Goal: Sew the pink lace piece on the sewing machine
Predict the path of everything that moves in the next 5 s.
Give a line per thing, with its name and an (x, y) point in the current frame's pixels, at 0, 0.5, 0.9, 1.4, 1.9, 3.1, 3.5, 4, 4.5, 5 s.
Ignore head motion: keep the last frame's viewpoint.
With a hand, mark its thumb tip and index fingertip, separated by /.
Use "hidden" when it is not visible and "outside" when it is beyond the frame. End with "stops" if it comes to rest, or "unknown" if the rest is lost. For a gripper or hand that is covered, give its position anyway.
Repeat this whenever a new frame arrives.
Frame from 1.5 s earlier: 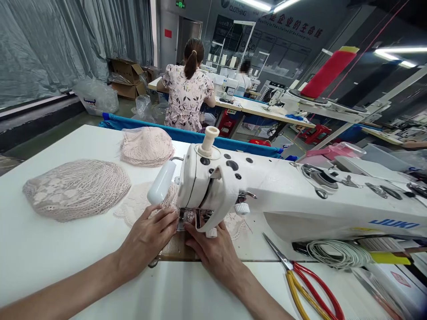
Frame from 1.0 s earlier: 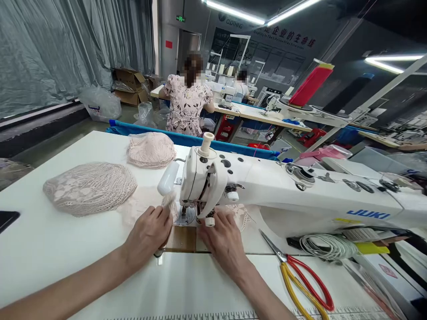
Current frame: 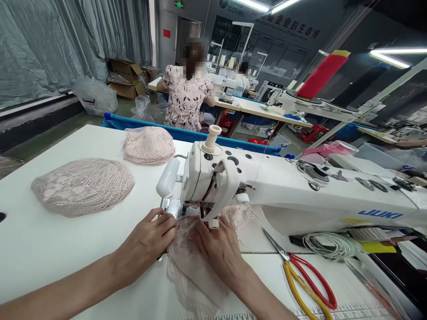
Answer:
pink lace piece: (193, 262) (196, 244) (192, 231) (193, 232) (190, 230) (190, 235) (187, 229) (187, 223) (186, 221) (187, 219)
left hand: (166, 226)/(174, 241) (171, 225)/(185, 228) (163, 234)/(185, 237) (173, 233)/(185, 241) (173, 233)/(181, 243) (173, 239)/(185, 244) (176, 235)/(185, 241) (173, 220)/(187, 219) (172, 226)/(184, 227) (173, 225)/(184, 225)
right hand: (195, 227)/(195, 228) (189, 226)/(190, 225) (183, 259)/(185, 255) (200, 255)/(199, 265) (192, 248)/(186, 251) (179, 267)/(180, 264) (181, 272)/(186, 228) (184, 236)/(188, 220) (175, 266)/(185, 242) (185, 243)/(189, 231)

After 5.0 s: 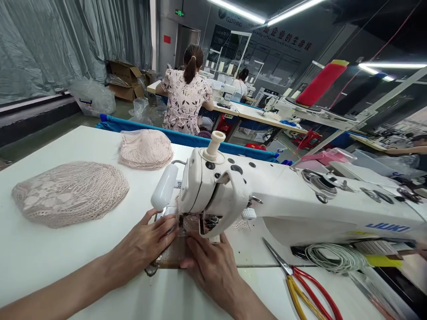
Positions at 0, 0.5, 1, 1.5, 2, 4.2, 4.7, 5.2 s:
pink lace piece: (184, 229) (188, 245) (166, 288) (157, 281) (174, 288) (181, 282) (180, 281) (178, 285)
left hand: (169, 237)/(181, 236) (169, 271)/(182, 265) (160, 258)/(163, 242) (169, 248)/(170, 246) (174, 258)/(180, 234) (165, 249)/(183, 246) (163, 247)/(183, 244) (169, 249)/(184, 248)
right hand: (181, 259)/(186, 243) outside/(182, 286) (176, 281)/(185, 239) (170, 281)/(181, 244) (195, 249)/(188, 253) unknown

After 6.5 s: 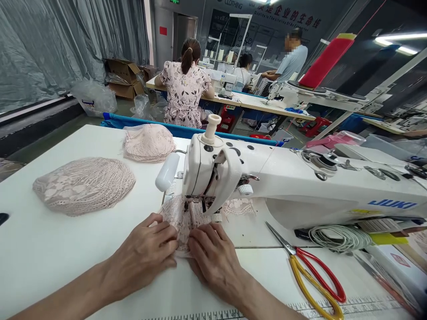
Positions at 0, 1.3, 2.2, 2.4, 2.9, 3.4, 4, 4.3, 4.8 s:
pink lace piece: (185, 226) (184, 223) (181, 225) (180, 225) (180, 219) (182, 204) (182, 203) (181, 204) (178, 203)
left hand: (178, 250)/(179, 251) (184, 245)/(177, 247) (169, 241)/(169, 257) (171, 241)/(178, 247) (179, 245)/(186, 241) (185, 223)/(188, 216) (180, 220)/(182, 217) (180, 220)/(181, 218) (175, 221)/(177, 224)
right hand: (189, 255)/(188, 246) (183, 252)/(193, 232) (194, 249)/(189, 256) (193, 249)/(188, 254) (181, 284)/(190, 236) (184, 244)/(191, 207) (186, 236)/(191, 208) (186, 236)/(192, 212) (183, 255)/(186, 219)

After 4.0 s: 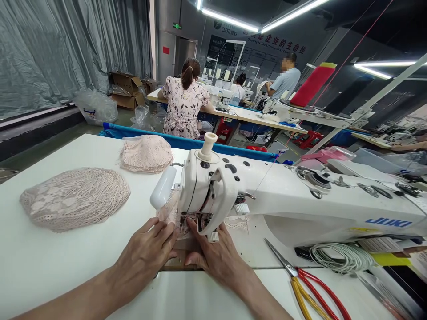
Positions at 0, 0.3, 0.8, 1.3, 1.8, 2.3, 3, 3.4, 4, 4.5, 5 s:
pink lace piece: (177, 218) (177, 218) (174, 218) (173, 218) (171, 213) (175, 208) (113, 272) (122, 273) (111, 294) (111, 304) (110, 302)
left hand: (174, 237)/(177, 234) (175, 237)/(176, 235) (169, 238)/(171, 241) (160, 236)/(164, 244) (157, 228)/(169, 229) (165, 215)/(172, 220) outside outside (155, 246)/(168, 240) (153, 241)/(163, 236) (150, 241)/(164, 235)
right hand: (180, 255)/(187, 223) (180, 255)/(188, 227) (176, 278)/(181, 236) (178, 279)/(182, 247) (182, 264)/(184, 240) (184, 254)/(186, 231) outside/(168, 257) (180, 279)/(170, 278) (180, 285)/(168, 283) (182, 270)/(175, 272) (181, 267)/(175, 269)

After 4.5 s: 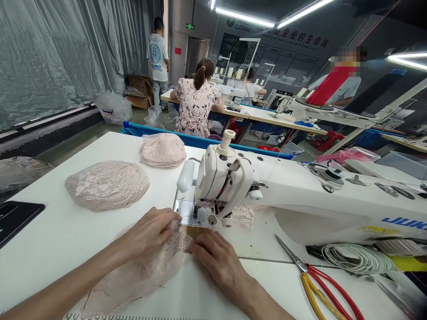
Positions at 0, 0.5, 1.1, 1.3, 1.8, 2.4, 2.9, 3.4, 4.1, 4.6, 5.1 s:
pink lace piece: (141, 270) (140, 269) (140, 267) (140, 267) (142, 267) (150, 252) (157, 251) (159, 215) (166, 202) stops
left hand: (172, 226)/(180, 223) (169, 226)/(181, 222) (170, 225)/(178, 227) (170, 225)/(179, 226) (170, 225)/(181, 223) (176, 212)/(183, 205) unknown
right hand: (200, 250)/(192, 253) (198, 247)/(192, 251) (199, 247)/(189, 246) (200, 247)/(190, 247) (198, 246)/(190, 247) (206, 249)/(196, 245) (205, 247)/(195, 246) (198, 240)/(195, 237) (194, 241)/(194, 226) (195, 246)/(194, 235) (196, 245)/(194, 234)

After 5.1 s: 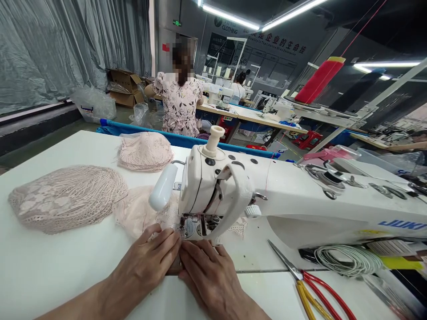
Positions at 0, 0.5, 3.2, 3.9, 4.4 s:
pink lace piece: (145, 213) (146, 212) (122, 266) hidden hidden
left hand: (172, 248)/(183, 241) (172, 245)/(182, 242) (86, 312)/outside unknown

